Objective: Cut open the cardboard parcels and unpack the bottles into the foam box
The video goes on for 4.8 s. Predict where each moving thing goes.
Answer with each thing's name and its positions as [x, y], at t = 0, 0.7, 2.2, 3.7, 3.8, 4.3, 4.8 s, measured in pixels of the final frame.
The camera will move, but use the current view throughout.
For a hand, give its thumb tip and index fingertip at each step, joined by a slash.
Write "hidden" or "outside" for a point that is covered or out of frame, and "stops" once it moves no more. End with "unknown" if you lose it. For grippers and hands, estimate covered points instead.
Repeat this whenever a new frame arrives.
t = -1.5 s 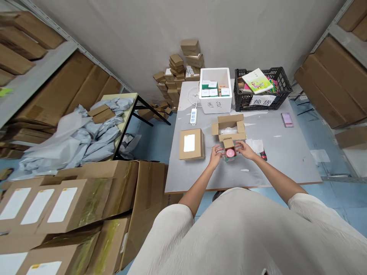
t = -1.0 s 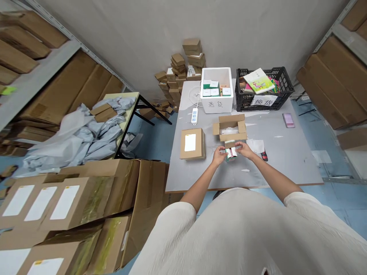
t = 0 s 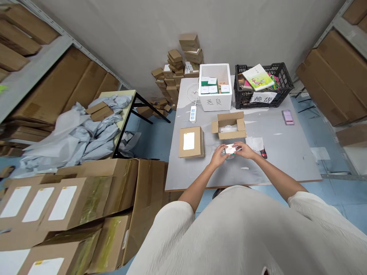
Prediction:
small green and white product box: [230, 150] [230, 150] [228, 72] [224, 81] stops
left hand: [229, 154]/[229, 148] [229, 156]/[229, 149] [220, 130]/[223, 127] [220, 134]/[223, 131] [220, 135]/[223, 131] [227, 141]/[231, 137] [228, 145]/[231, 139]
right hand: [234, 153]/[232, 148] [234, 156]/[232, 150] [229, 78]/[233, 59] [224, 93]/[224, 90] [226, 95]/[226, 92] [251, 121]/[248, 120] [249, 146]/[251, 143]

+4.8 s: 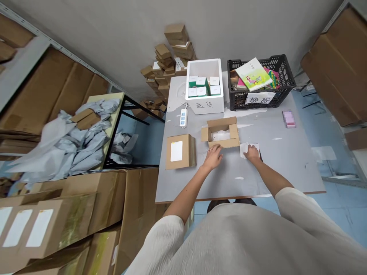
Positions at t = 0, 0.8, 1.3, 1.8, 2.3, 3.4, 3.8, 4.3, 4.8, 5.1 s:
open cardboard box: [221, 133] [220, 138] [221, 144] [222, 143] [221, 147] [323, 148] [342, 156] [332, 157] hidden hidden
white packing sheet: [248, 150] [221, 135] [219, 144] [220, 143] [221, 146] [324, 147] hidden hidden hidden hidden
left hand: [220, 155]/[224, 148] [218, 153]/[223, 147] [207, 150]/[206, 141] [207, 151]/[202, 138] [210, 152]/[203, 140] [307, 142]/[303, 130] [337, 137]/[338, 128] [312, 141]/[312, 133] [253, 152]/[253, 144] [208, 170]/[208, 162]
right hand: [245, 153]/[248, 149] [225, 140]/[220, 137] [237, 134]/[236, 127] [235, 136]/[236, 124] [232, 143]/[233, 136] [352, 154]/[343, 149] [366, 163]/[362, 161] [333, 152]/[328, 150] [277, 149]/[275, 147] [231, 159]/[230, 157]

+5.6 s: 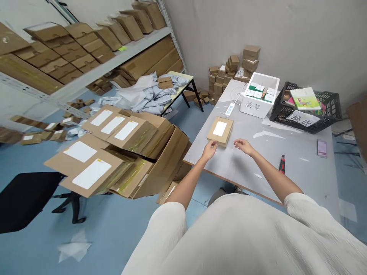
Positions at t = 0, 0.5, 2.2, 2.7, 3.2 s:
taped cardboard parcel with white label: [220, 131] [220, 132] [253, 145] [255, 149] [256, 149]
left hand: [217, 145]/[218, 141] [213, 140]/[213, 131] unknown
right hand: [234, 144]/[233, 143] [225, 142]/[225, 137] [264, 140]/[266, 134] [266, 156]/[268, 154] [272, 142]/[276, 140]

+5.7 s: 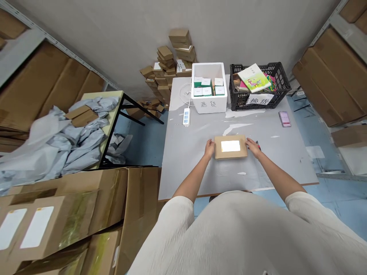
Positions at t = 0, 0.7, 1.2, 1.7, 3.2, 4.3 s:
taped cardboard parcel with white label: [231, 147] [229, 142] [230, 145] [225, 146] [223, 144] [218, 146]
left hand: [215, 142]/[212, 139] [212, 139]/[210, 137] [219, 148]/[217, 141] [227, 148]/[219, 139] [234, 150]/[236, 139] [209, 150]/[209, 142]

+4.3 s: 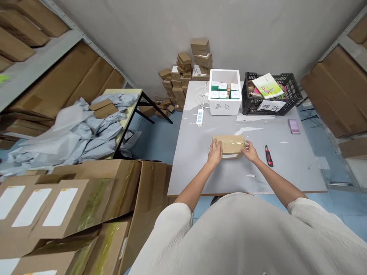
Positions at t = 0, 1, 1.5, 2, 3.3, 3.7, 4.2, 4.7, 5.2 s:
taped cardboard parcel with white label: [230, 146] [239, 147] stops
red and black utility knife: [269, 156] [268, 156] [266, 153] [265, 143] [237, 146] [236, 145] [236, 146] [235, 145] [244, 145]
left hand: [222, 149]/[222, 141] [229, 153]/[228, 145] [230, 153]/[227, 145] [230, 153]/[227, 144] [228, 151]/[227, 143] stops
right hand: [242, 149]/[245, 141] [267, 154]/[268, 152] [265, 159]/[269, 156] [266, 144]/[264, 146] [239, 147]/[238, 146] [238, 146]/[237, 147] [238, 146]/[237, 147] [238, 146]/[239, 147] [246, 146]/[245, 147]

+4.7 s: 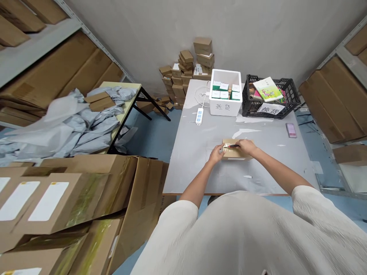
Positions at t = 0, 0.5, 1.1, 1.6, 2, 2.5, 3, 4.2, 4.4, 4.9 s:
red and black utility knife: [234, 146] [242, 146] [252, 147] [258, 147] [257, 147] [260, 147] [265, 149] [256, 149] [258, 151] [260, 154]
left hand: [225, 152]/[224, 144] [224, 152]/[223, 144] [224, 151]/[223, 143] [222, 152]/[222, 144] [243, 158]/[246, 148] [241, 158]/[244, 150] [239, 158]/[243, 149] stops
right hand: [237, 147]/[237, 148] [244, 147]/[243, 148] [256, 147]/[254, 148] [262, 147]/[261, 148] [262, 147]/[261, 148] [264, 147]/[262, 148] [267, 151]/[267, 152] [259, 150]/[257, 150] [259, 153]/[260, 155] [258, 155]/[259, 157]

